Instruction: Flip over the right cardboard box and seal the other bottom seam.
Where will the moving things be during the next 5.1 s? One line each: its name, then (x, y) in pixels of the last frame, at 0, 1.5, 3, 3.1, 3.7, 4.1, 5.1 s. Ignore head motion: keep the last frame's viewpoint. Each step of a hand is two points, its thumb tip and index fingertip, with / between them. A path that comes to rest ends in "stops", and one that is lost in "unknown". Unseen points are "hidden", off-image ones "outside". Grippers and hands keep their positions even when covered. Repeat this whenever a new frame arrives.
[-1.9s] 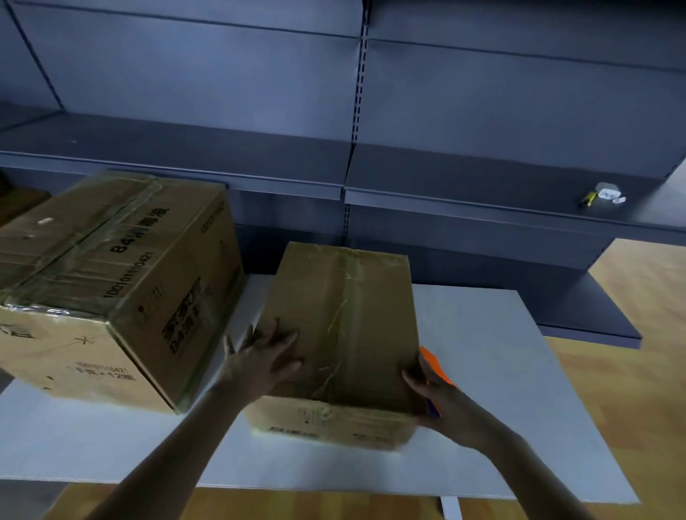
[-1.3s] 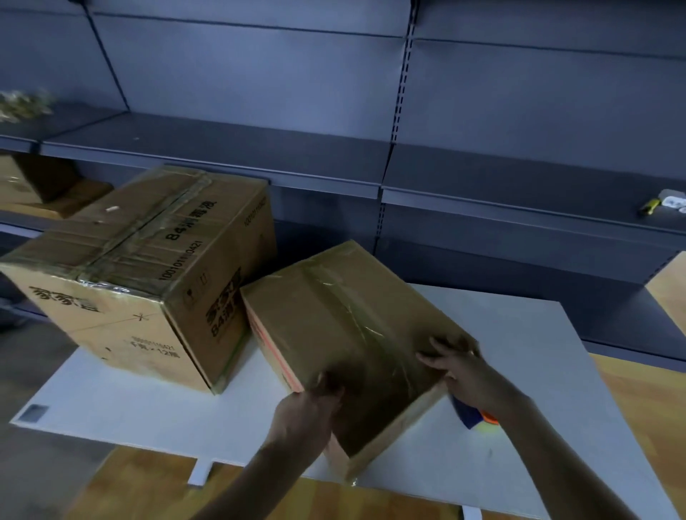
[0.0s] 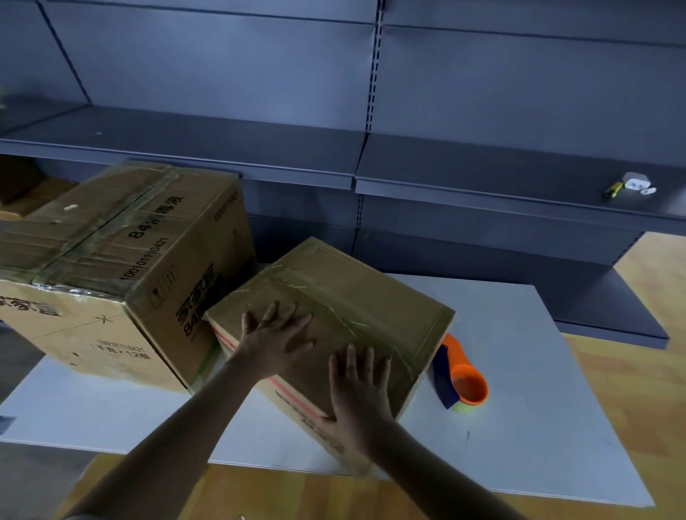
small cardboard box with red stripe: (327, 343) (353, 333) (363, 339) stops
orange and blue tape dispenser: (459, 375) (459, 375) (484, 306) (471, 294) (348, 292) (323, 310) (338, 306)
left hand: (312, 344)/(310, 310) (435, 373)/(437, 347) (435, 351)/(437, 329) (428, 330)/(428, 317) (316, 277)/(319, 302) (277, 260)/(286, 278) (236, 282)/(239, 289)
right hand: (314, 414)/(335, 346) (477, 337)/(472, 317) (493, 323)/(499, 316) (481, 313)/(495, 309) (347, 293)/(348, 294) (317, 307)/(319, 303) (325, 298)/(336, 299)

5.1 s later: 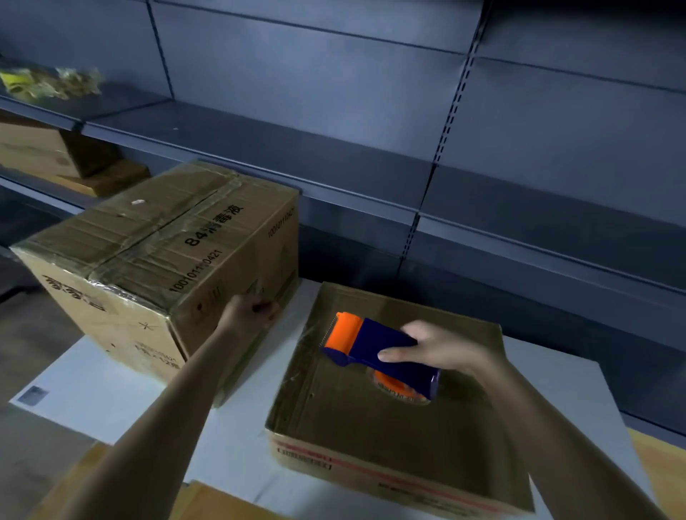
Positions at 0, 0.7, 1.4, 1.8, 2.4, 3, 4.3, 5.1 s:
orange and blue tape dispenser: (382, 357) (403, 337) (445, 340) (451, 349) (457, 356) (458, 358) (449, 360) (501, 377)
left hand: (278, 306)/(280, 315) (282, 313)/(288, 320) (265, 317)/(269, 322) (274, 323)/(280, 327) (288, 353)/(285, 333) (322, 333)/(308, 313) (398, 366)/(385, 334) (376, 361)/(377, 327)
right hand: (373, 351)/(382, 351) (387, 316)/(404, 336) (425, 323)/(450, 336) (432, 330)/(457, 347) (435, 335)/(454, 352) (437, 338)/(457, 353) (438, 343)/(440, 354) (500, 365)/(497, 371)

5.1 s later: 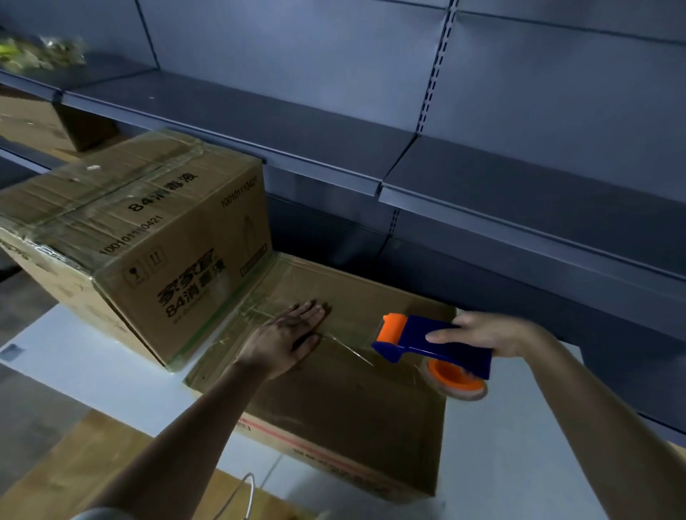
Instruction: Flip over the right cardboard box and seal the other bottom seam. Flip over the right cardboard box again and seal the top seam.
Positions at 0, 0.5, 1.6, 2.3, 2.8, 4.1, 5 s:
small cardboard box with red stripe: (332, 373) (327, 370) (309, 357) (312, 350) (309, 351) (309, 351) (302, 360)
orange and blue tape dispenser: (434, 351) (476, 376) (552, 404) (499, 416) (488, 438) (328, 309) (334, 330)
left hand: (318, 331)/(324, 298) (378, 366)/(368, 312) (368, 368)/(358, 310) (437, 392)/(439, 367) (438, 379)/(439, 344) (290, 327)/(282, 285) (283, 324)/(285, 295)
right hand: (432, 339)/(439, 346) (455, 356)/(461, 367) (523, 384)/(538, 404) (463, 388)/(480, 407) (464, 415)/(476, 442) (319, 321)/(338, 320) (248, 416)/(279, 341)

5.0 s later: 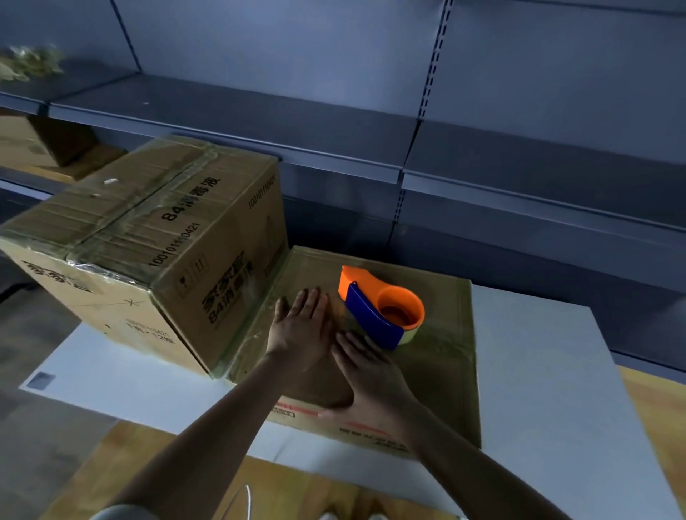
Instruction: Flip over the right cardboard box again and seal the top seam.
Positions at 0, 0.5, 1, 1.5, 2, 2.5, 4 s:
small cardboard box with red stripe: (359, 348) (415, 373) (411, 363) (434, 354) stops
orange and blue tape dispenser: (381, 308) (381, 308) (381, 308) (381, 308) (428, 295) (446, 310) (380, 417)
left hand: (329, 318)/(324, 289) (384, 343)/(372, 338) (365, 337)/(360, 302) (406, 377)/(378, 350) (404, 315)/(394, 310) (401, 296)/(411, 303) (312, 383)/(320, 391)
right hand: (317, 408)/(330, 334) (432, 424)/(442, 359) (357, 439)/(387, 363) (451, 414)/(452, 372) (434, 309)/(428, 285) (457, 302)/(463, 316) (371, 391)/(390, 393)

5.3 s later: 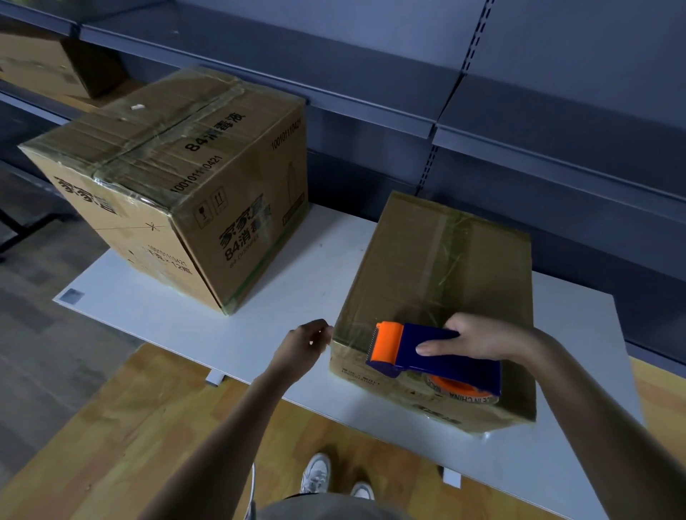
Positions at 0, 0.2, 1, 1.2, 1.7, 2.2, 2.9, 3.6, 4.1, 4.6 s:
orange and blue tape dispenser: (435, 360) (432, 359) (407, 353) (399, 353) (414, 357) (535, 393) (525, 409) (548, 401) (563, 406) (536, 412)
left hand: (325, 329)/(329, 343) (330, 329)/(324, 337) (327, 308)/(326, 297) (323, 307)/(323, 295) (336, 326)/(350, 302) (329, 320)/(342, 301) (410, 392)/(427, 351) (414, 354)/(403, 314) (460, 382)/(460, 347) (465, 398)/(480, 361)
right hand: (414, 340)/(437, 350) (407, 341)/(433, 347) (393, 333)/(407, 343) (388, 335)/(401, 340) (405, 340)/(418, 347) (528, 377)/(535, 395) (520, 393)/(519, 403) (544, 385)/(553, 404) (570, 390)/(575, 410) (521, 388)/(543, 410)

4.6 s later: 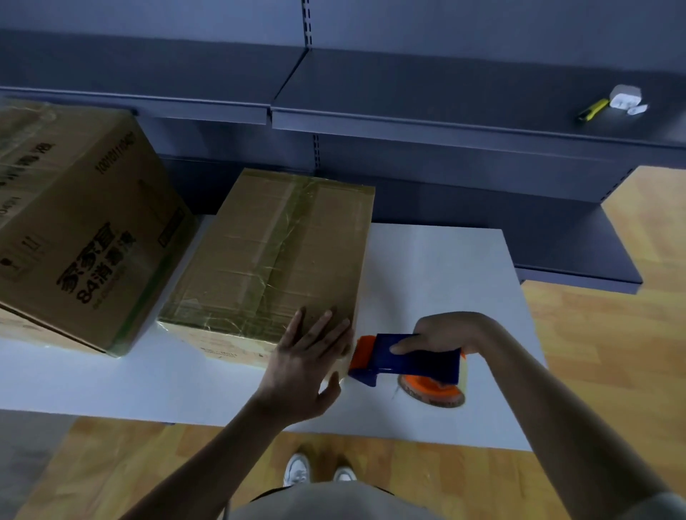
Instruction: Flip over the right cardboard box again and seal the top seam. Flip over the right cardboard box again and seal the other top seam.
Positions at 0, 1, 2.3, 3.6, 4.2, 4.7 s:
orange and blue tape dispenser: (409, 365) (296, 262) (323, 257) stops
left hand: (339, 373)/(351, 332) (260, 332)/(265, 314) (194, 335)/(200, 311) (286, 336)/(285, 298) (288, 339)/(283, 302) (197, 342)/(207, 357)
right hand: (388, 347)/(414, 360) (294, 274)/(307, 264) (379, 345)/(373, 294) (326, 333)/(308, 297) (306, 344)/(294, 308) (376, 323)/(397, 296)

